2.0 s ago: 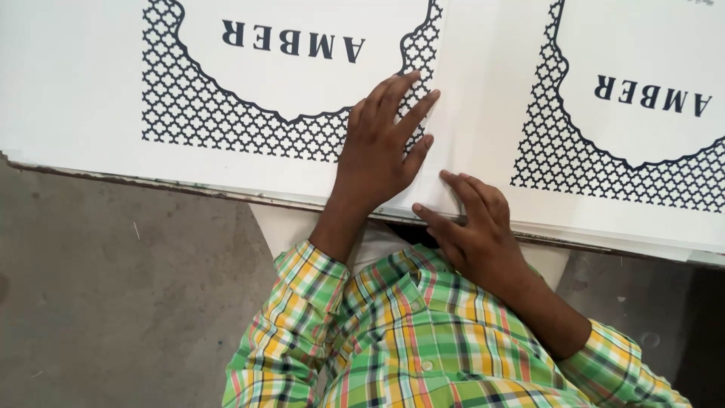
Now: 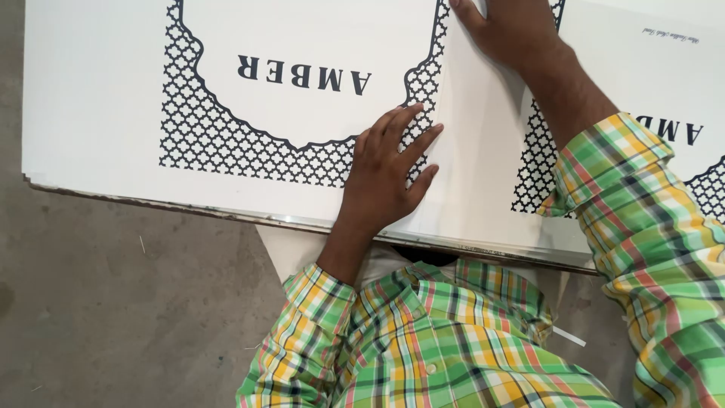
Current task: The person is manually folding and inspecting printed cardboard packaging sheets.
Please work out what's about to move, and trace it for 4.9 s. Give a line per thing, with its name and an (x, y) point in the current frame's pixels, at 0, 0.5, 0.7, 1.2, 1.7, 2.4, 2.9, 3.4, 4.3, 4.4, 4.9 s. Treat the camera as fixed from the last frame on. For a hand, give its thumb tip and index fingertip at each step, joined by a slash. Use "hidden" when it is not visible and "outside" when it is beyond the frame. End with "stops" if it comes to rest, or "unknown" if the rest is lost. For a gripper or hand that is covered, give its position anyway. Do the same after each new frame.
left hand: (433, 171)/(438, 128) (433, 174)/(437, 131) (431, 171)/(435, 128) (436, 176)/(422, 111) (433, 217)/(438, 138) (440, 207)/(437, 134) (443, 193)/(438, 132) (443, 194)/(438, 134) (439, 195)/(432, 136) stops

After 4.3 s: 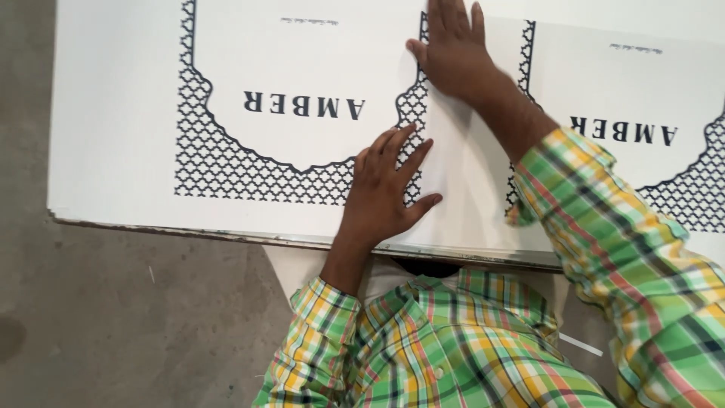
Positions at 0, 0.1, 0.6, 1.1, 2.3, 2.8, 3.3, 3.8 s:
left hand: (438, 199)/(428, 144) (437, 199)/(427, 143) (434, 199)/(423, 145) (435, 199)/(423, 142) (370, 213)/(375, 198) (361, 210)/(366, 199) (368, 215)/(368, 204) (370, 230)/(373, 199)

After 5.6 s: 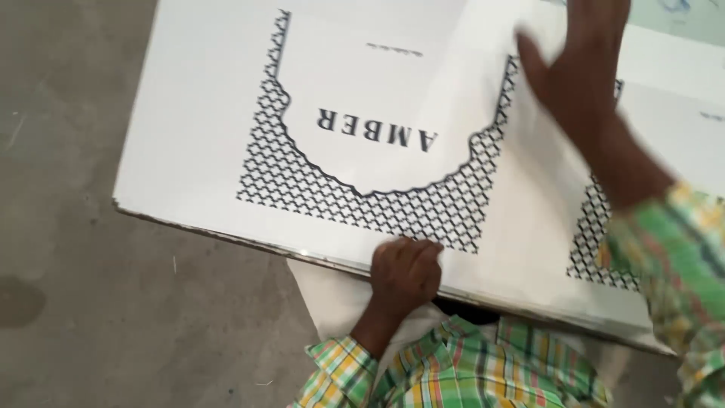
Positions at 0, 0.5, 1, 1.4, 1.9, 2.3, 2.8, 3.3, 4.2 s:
white AMBER printed sheet: hidden hidden (672, 90) (723, 171) (696, 182) (700, 182) (699, 183) stops
left hand: (431, 253)/(437, 244) (439, 260)/(445, 254) (436, 262)/(441, 256) (427, 269)/(437, 254) (498, 235)/(508, 203) (498, 243)/(508, 207) stops

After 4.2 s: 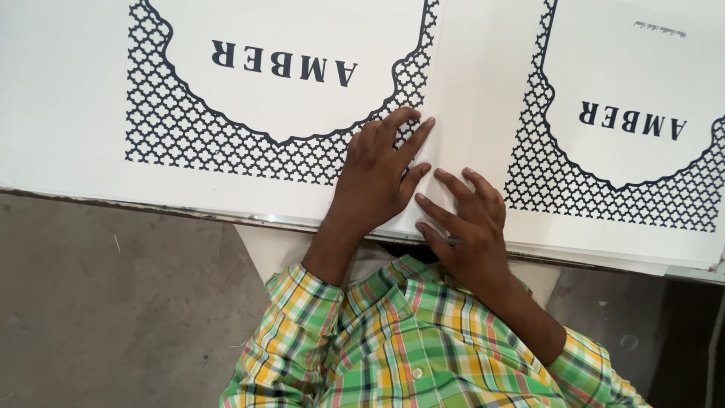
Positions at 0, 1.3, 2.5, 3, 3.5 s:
white AMBER printed sheet: (632, 75) (617, 82) (642, 56) (620, 78) (620, 78)
left hand: (427, 167)/(432, 120) (425, 170)/(430, 122) (429, 171)/(430, 125) (429, 171)/(430, 125) (397, 160)/(413, 122)
right hand: (423, 226)/(419, 199) (422, 229)/(421, 197) (430, 23)/outside (429, 21)/outside unknown

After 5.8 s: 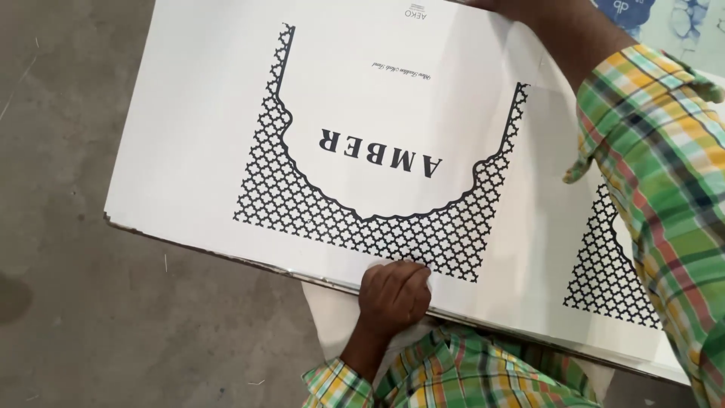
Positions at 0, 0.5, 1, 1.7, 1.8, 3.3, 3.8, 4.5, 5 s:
white AMBER printed sheet: hidden (478, 39) (392, 118) (377, 94) (377, 94) (380, 100) stops
white AMBER printed sheet: hidden hidden hidden hidden hidden hidden hidden (721, 117) (697, 197)
left hand: (421, 275)/(424, 267) (414, 277)/(418, 269) (378, 211)/(355, 179) (361, 187)/(340, 160) (362, 189)/(345, 166) (459, 247)/(460, 241) (458, 244)/(459, 239) (455, 256)/(456, 249) (490, 224)/(494, 195)

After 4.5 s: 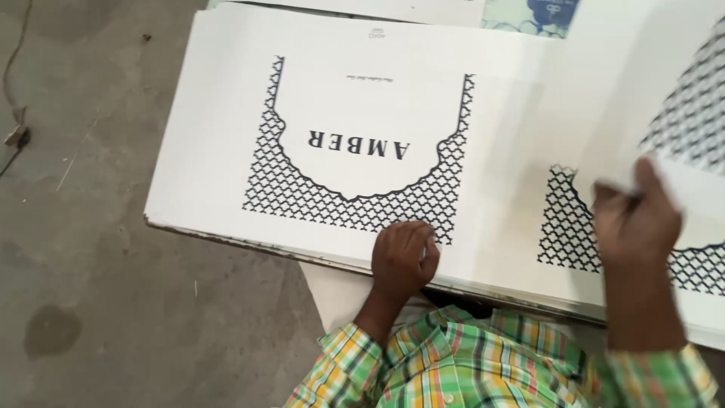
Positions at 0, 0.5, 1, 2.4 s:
white AMBER printed sheet: (663, 74) (659, 152) (662, 151) (661, 157)
left hand: (430, 239)/(430, 232) (454, 203)/(454, 176) (468, 223)/(469, 186) (464, 216)/(468, 179)
right hand: (651, 162)/(647, 144) (553, 283)/(551, 265) (559, 285)/(550, 271) (556, 304)/(540, 329)

